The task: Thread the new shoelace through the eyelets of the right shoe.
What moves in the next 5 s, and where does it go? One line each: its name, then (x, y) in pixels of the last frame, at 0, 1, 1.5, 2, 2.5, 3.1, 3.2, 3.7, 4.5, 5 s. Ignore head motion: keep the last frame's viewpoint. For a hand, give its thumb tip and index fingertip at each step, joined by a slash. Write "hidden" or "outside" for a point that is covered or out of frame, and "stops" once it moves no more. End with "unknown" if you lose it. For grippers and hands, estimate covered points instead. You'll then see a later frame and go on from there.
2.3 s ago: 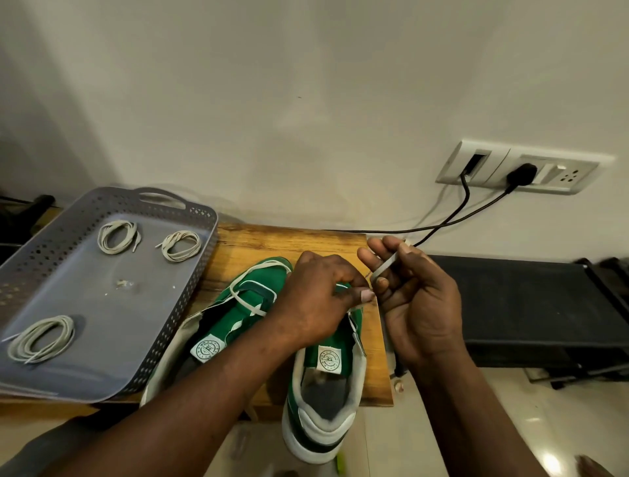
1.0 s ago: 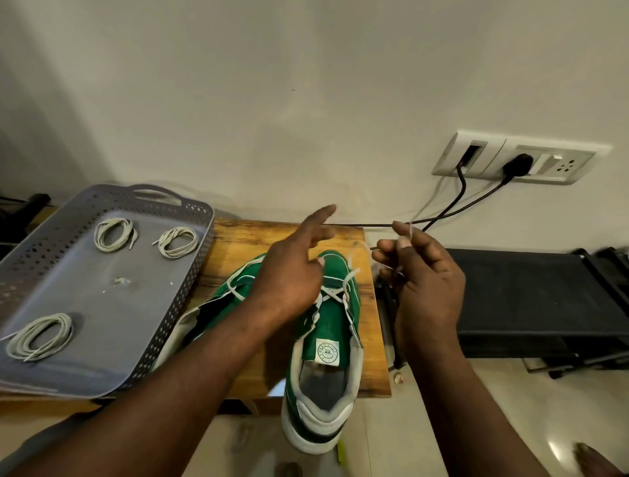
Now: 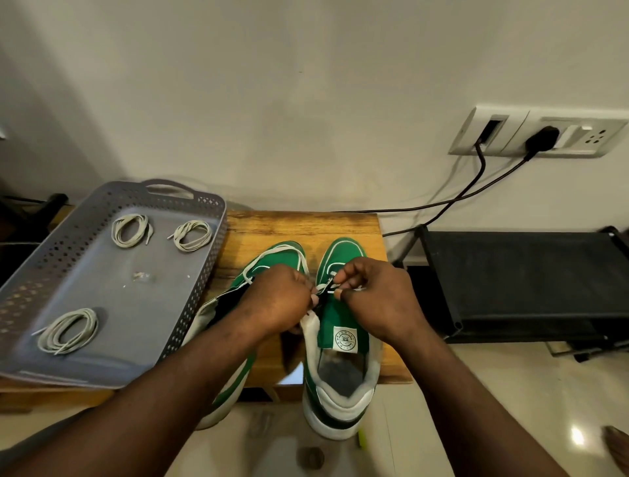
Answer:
left hand: (311, 294)/(318, 300) (307, 301)/(322, 292) (311, 294)/(317, 301) (321, 306)/(326, 299) (322, 307)/(325, 300) (326, 304)/(327, 292) (325, 305)/(326, 290) (328, 305)/(328, 297) (322, 280)/(313, 289) (314, 275)/(319, 272)
right hand: (342, 292)/(337, 285) (342, 290)/(335, 279) (338, 302)/(329, 292) (339, 301)/(335, 292) (336, 300)/(341, 295) (332, 297)/(341, 293) (329, 296)/(340, 294) (339, 303)/(339, 294) (342, 304)/(340, 259) (347, 293)/(363, 253)

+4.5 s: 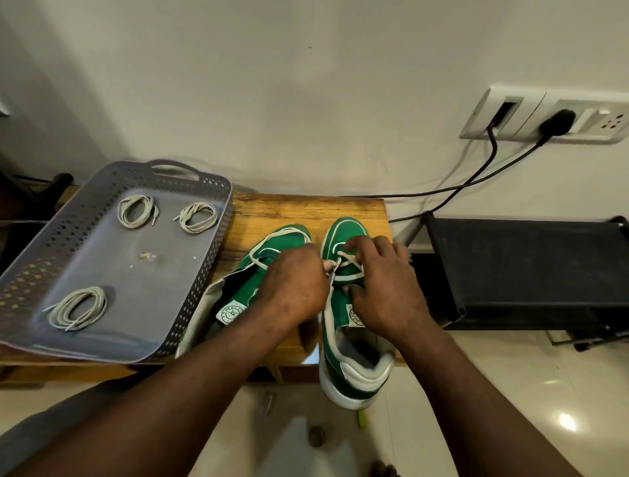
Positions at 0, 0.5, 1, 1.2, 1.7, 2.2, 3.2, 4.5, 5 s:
left hand: (329, 263)/(320, 272) (321, 257)/(326, 254) (333, 245)/(332, 248) (304, 283)/(307, 295) (335, 271)/(330, 282) (331, 275)/(325, 291) (331, 279)/(332, 281) (318, 276)/(324, 277) (314, 275)/(329, 276)
right hand: (348, 287)/(347, 243) (354, 276)/(370, 237) (358, 280)/(383, 245) (353, 280)/(380, 247) (353, 278)/(373, 252) (353, 278)/(375, 252) (366, 258)/(366, 257) (364, 255)/(365, 254) (350, 273)/(366, 257)

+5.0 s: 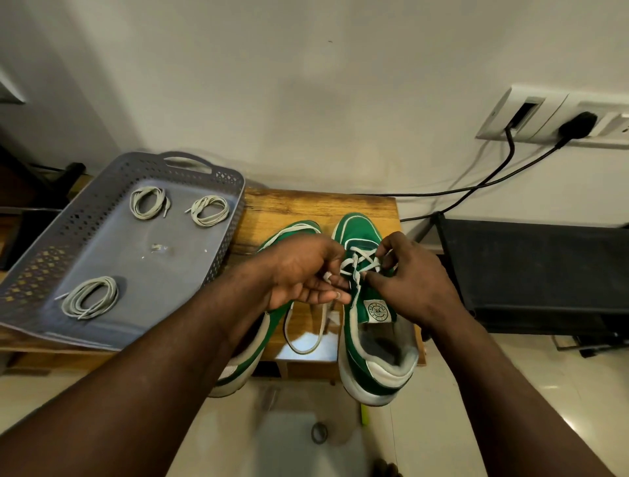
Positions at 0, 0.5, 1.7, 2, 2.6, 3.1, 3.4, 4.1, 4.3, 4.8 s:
white flat shoelace: (357, 266) (350, 269) (358, 252) (369, 244) (383, 245) (368, 244) (372, 247) (358, 248) (366, 251) (369, 253)
left hand: (328, 272)/(342, 273) (330, 248)/(321, 263) (339, 204)/(343, 157) (347, 241)/(357, 238) (372, 240)/(378, 249) (339, 242)/(344, 250) (321, 251)/(335, 233) (340, 245)/(335, 231) (366, 252)/(371, 243) (369, 252)/(370, 252)
right hand: (363, 272)/(379, 256) (370, 269)/(380, 256) (369, 226)/(372, 236) (401, 220)/(398, 222) (418, 236)/(436, 234) (417, 213)/(423, 246) (430, 203)/(420, 229) (395, 226)/(386, 251) (379, 233)/(373, 258) (381, 246)/(379, 243)

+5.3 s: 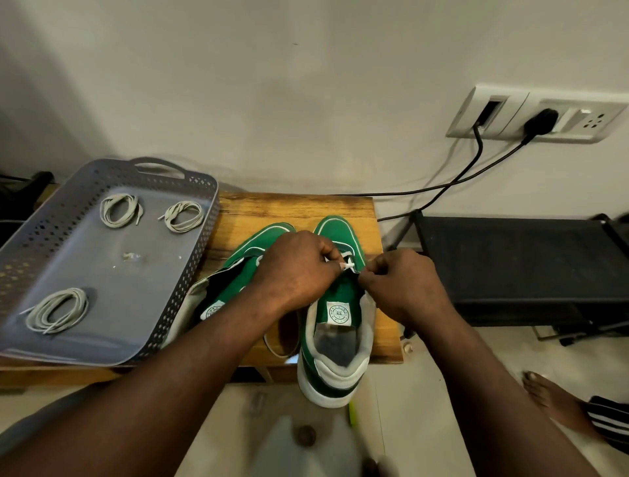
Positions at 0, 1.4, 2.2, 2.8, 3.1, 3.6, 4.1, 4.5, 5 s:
left hand: (342, 260)/(342, 265) (349, 278)/(350, 287) (341, 280)/(344, 289) (339, 277)/(337, 282) (340, 279)/(342, 282) (342, 279)/(343, 286) (344, 271)/(335, 275) (343, 267)/(336, 267) (335, 269)/(330, 264)
right hand: (360, 274)/(360, 283) (365, 276)/(361, 281) (357, 280)/(353, 285) (352, 278)/(354, 285) (355, 281)/(350, 283) (354, 270)/(356, 281) (377, 258)/(374, 267) (383, 239)/(395, 237) (425, 222)/(418, 238)

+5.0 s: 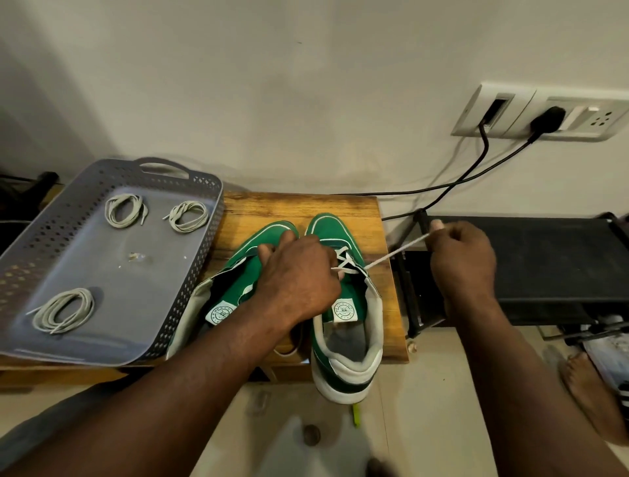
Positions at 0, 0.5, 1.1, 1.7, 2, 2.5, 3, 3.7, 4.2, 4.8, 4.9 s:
white flat shoelace: (360, 268) (345, 263) (345, 267) (342, 261) (346, 265) (342, 263) (344, 261) (381, 238) (366, 263) (353, 265) (353, 264)
left hand: (341, 269)/(335, 264) (338, 248)/(347, 243) (340, 300)/(362, 252) (326, 273)/(334, 224) (321, 273)/(320, 238) (334, 269)/(320, 252) (332, 272)/(321, 259) (369, 231)/(374, 245) (358, 250)/(353, 253) (344, 261)/(356, 256) (345, 256)/(357, 256)
right hand: (431, 222)/(424, 238) (361, 263)/(369, 276) (364, 262)/(369, 274) (354, 265)/(362, 273) (389, 287)/(399, 290) (355, 263)/(365, 285) (364, 253)/(366, 253) (402, 203)/(393, 195) (405, 207)/(397, 201) (356, 263)/(363, 264) (353, 267)/(362, 265)

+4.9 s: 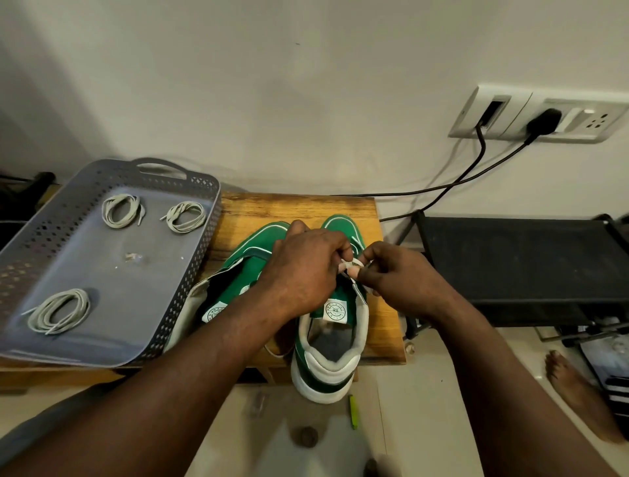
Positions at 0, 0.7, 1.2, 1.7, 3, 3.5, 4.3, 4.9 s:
white flat shoelace: (350, 265) (351, 244) (350, 243) (371, 218) (333, 268) (326, 255) (324, 256) (323, 260)
left hand: (342, 257)/(354, 257) (349, 227)/(358, 217) (349, 236)/(357, 236) (364, 221)/(383, 200) (298, 277)/(307, 275) (300, 274)/(307, 272) (300, 273)/(307, 275) (308, 278)/(308, 277)
right hand: (350, 268)/(359, 265) (405, 211)/(397, 230) (398, 208)/(383, 220) (380, 220)/(372, 237) (357, 234)/(352, 214) (330, 258)/(332, 254) (323, 266)/(325, 271) (324, 272)/(324, 257)

